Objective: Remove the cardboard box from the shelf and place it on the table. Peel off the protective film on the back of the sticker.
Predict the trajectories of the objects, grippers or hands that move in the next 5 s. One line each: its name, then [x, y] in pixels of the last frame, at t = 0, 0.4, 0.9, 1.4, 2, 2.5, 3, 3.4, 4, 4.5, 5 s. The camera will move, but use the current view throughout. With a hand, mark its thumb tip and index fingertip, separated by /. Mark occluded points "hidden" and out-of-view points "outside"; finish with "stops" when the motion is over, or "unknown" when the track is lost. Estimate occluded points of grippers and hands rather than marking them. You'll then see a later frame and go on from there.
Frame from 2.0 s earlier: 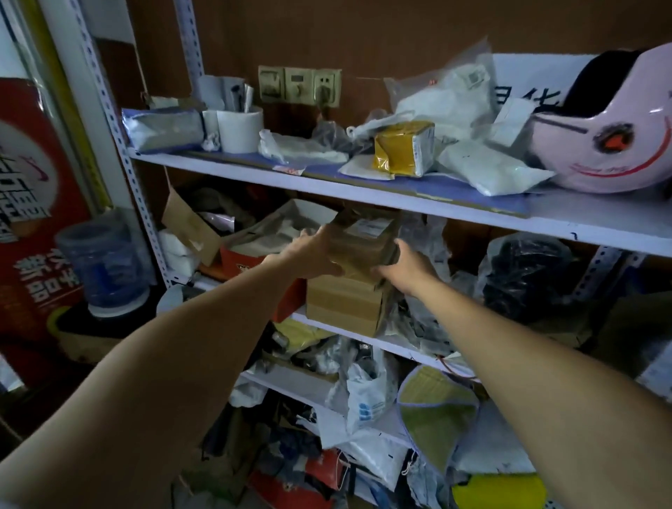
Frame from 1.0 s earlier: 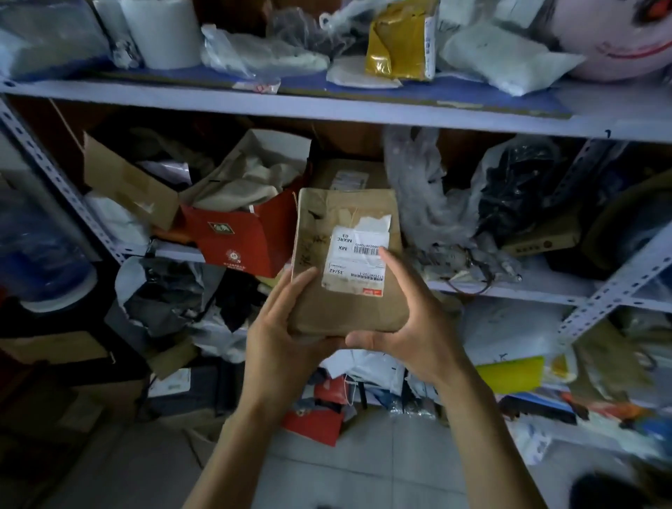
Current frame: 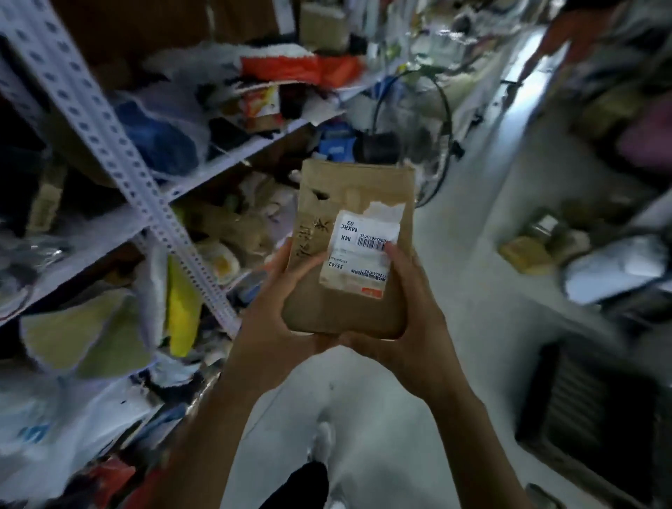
taped cardboard box with shipping label: [351, 250] [583, 228] outside outside hidden hidden outside outside outside outside outside
left hand: [351, 337]/[328, 251] [527, 298]/[553, 228] outside outside unknown
right hand: [338, 341]/[386, 242] [527, 292]/[619, 243] outside outside unknown

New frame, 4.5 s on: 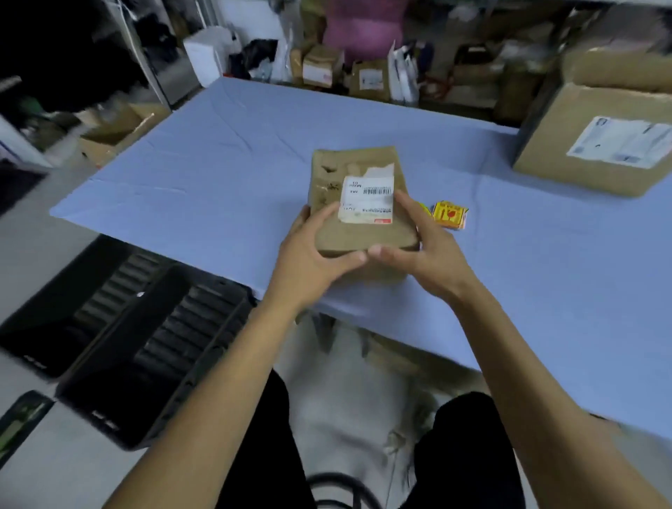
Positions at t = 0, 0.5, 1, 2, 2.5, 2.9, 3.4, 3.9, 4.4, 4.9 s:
taped cardboard box with shipping label: [362, 210] [322, 226] [314, 181] [316, 168] stops
yellow and red fragile sticker: [424, 210] [424, 210] [424, 210] [424, 210] [420, 219] [432, 236] [424, 281] [418, 277] [415, 279] [417, 283]
left hand: [371, 254]/[345, 202] [287, 219]/[282, 197] [303, 206]/[288, 165] [377, 252]/[366, 228] [418, 225]/[415, 194] [426, 242]/[437, 215] [421, 262]/[428, 258] [430, 266]/[425, 269] [429, 265]/[426, 267] [431, 271]/[429, 270]
right hand: [371, 250]/[391, 191] [352, 253]/[365, 198] [328, 201]/[353, 156] [427, 261]/[428, 238] [435, 235]/[440, 213] [440, 238]/[443, 235] [440, 270]/[438, 279] [441, 272]/[431, 279] [439, 273]/[428, 282] [441, 272]/[429, 287]

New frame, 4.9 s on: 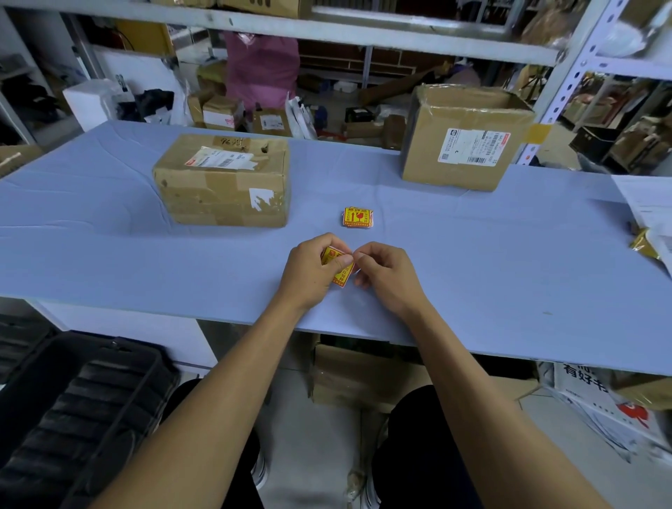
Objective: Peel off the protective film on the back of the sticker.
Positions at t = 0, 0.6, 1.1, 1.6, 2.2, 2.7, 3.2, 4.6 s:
yellow and red fragile sticker: [338, 265] [340, 263] [334, 250] [338, 251] [346, 248] stops
left hand: [350, 254]/[348, 255] [355, 253]/[341, 238] [355, 256]/[345, 256] [359, 263]/[350, 253] [347, 256]/[349, 247] [348, 258]/[350, 249] [348, 258]/[350, 250] [348, 261]/[350, 257]

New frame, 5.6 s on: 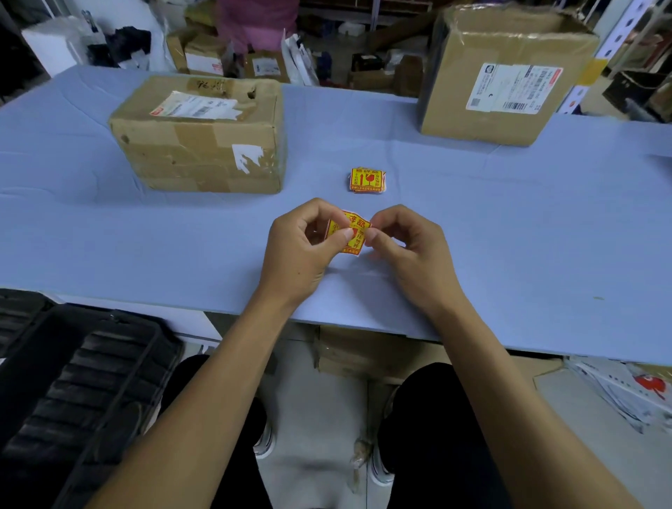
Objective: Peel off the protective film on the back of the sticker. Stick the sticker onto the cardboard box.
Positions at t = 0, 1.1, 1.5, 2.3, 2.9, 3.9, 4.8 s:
yellow and red fragile sticker: [349, 232] [354, 247] [357, 231] [354, 228] [340, 221] [349, 247] [350, 239]
translucent white sticker backing film: hidden hidden hidden [362, 244] [365, 225] [372, 258] [377, 265]
left hand: [351, 227]/[348, 224] [347, 230]/[354, 231] [348, 231]/[356, 232] [354, 230]/[353, 238] [322, 219]/[327, 226] [340, 224]/[352, 235] [328, 221]/[332, 224]
right hand: [369, 232]/[369, 236] [357, 240]/[359, 240] [352, 245]/[361, 239] [360, 236]/[356, 242] [386, 224]/[379, 229] [377, 224]/[386, 244] [373, 230]/[372, 243]

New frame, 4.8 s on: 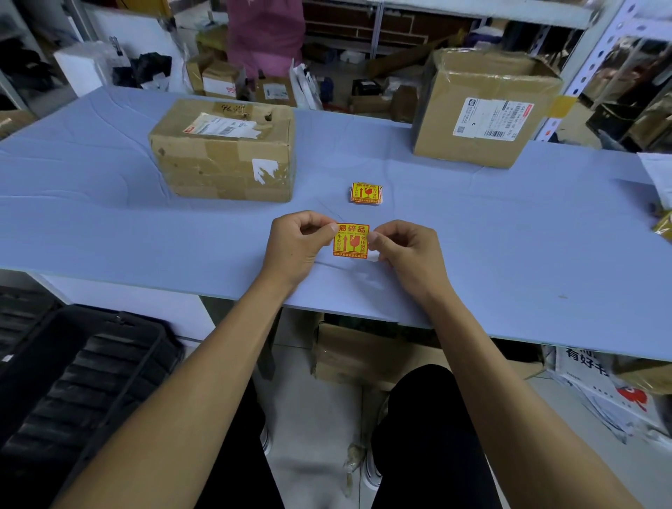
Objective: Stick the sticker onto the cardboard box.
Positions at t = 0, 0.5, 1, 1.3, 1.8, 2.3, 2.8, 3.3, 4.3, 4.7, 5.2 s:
yellow and red fragile sticker: [351, 240] [286, 192] [260, 175] [262, 174] [265, 172] [266, 171] stops
translucent white sticker backing film: [374, 255] [317, 225] stops
left hand: [332, 225]/[336, 227] [268, 181]/[267, 180] [244, 172]/[243, 168] [247, 169]/[246, 165] [255, 163]/[237, 158] [255, 160]/[239, 158] [254, 162]/[240, 158] [274, 165]/[240, 124] [268, 162]/[243, 128] [269, 174]/[241, 129] [266, 177]/[237, 132]
right hand: [371, 233]/[370, 244] [313, 195]/[311, 205] [282, 172]/[277, 182] [277, 172]/[278, 179] [278, 170]/[284, 181] [278, 168]/[286, 181] [277, 164]/[288, 180] [271, 167]/[281, 125] [272, 167]/[282, 133] [269, 176]/[280, 135] [263, 176]/[281, 133]

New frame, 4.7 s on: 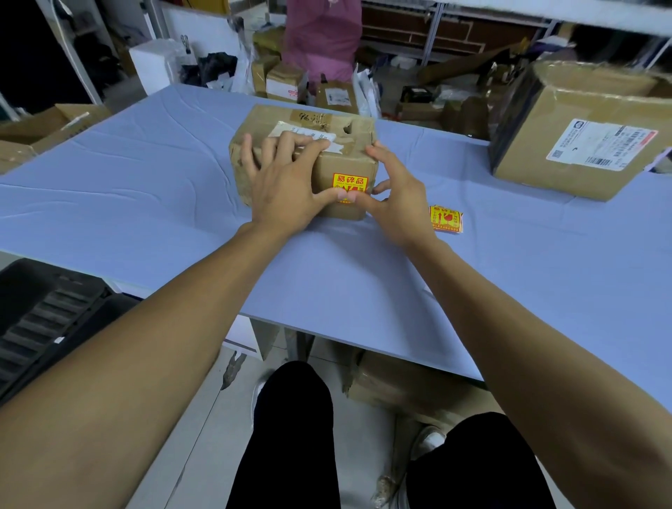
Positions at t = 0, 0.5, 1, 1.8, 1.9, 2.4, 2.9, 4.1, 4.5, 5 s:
translucent white sticker backing film: [435, 294] [435, 294] [435, 294] [435, 294] [435, 294] [432, 281] [443, 281] hidden hidden hidden
left hand: [350, 193]/[324, 141] [345, 196]/[319, 144] [332, 193]/[322, 143] [324, 206]/[330, 166] [380, 240]/[375, 217] [457, 321]/[458, 292] [463, 291]/[467, 289] [598, 126]/[581, 143] [629, 25]/[628, 31] [592, 55]/[574, 50]
right hand: [348, 195]/[364, 151] [343, 195]/[366, 149] [352, 199]/[367, 152] [424, 224]/[413, 202] [460, 249]/[447, 258] [471, 303]/[473, 310] [466, 311]/[468, 307] [651, 158]/[605, 158] outside [631, 57]/[612, 74]

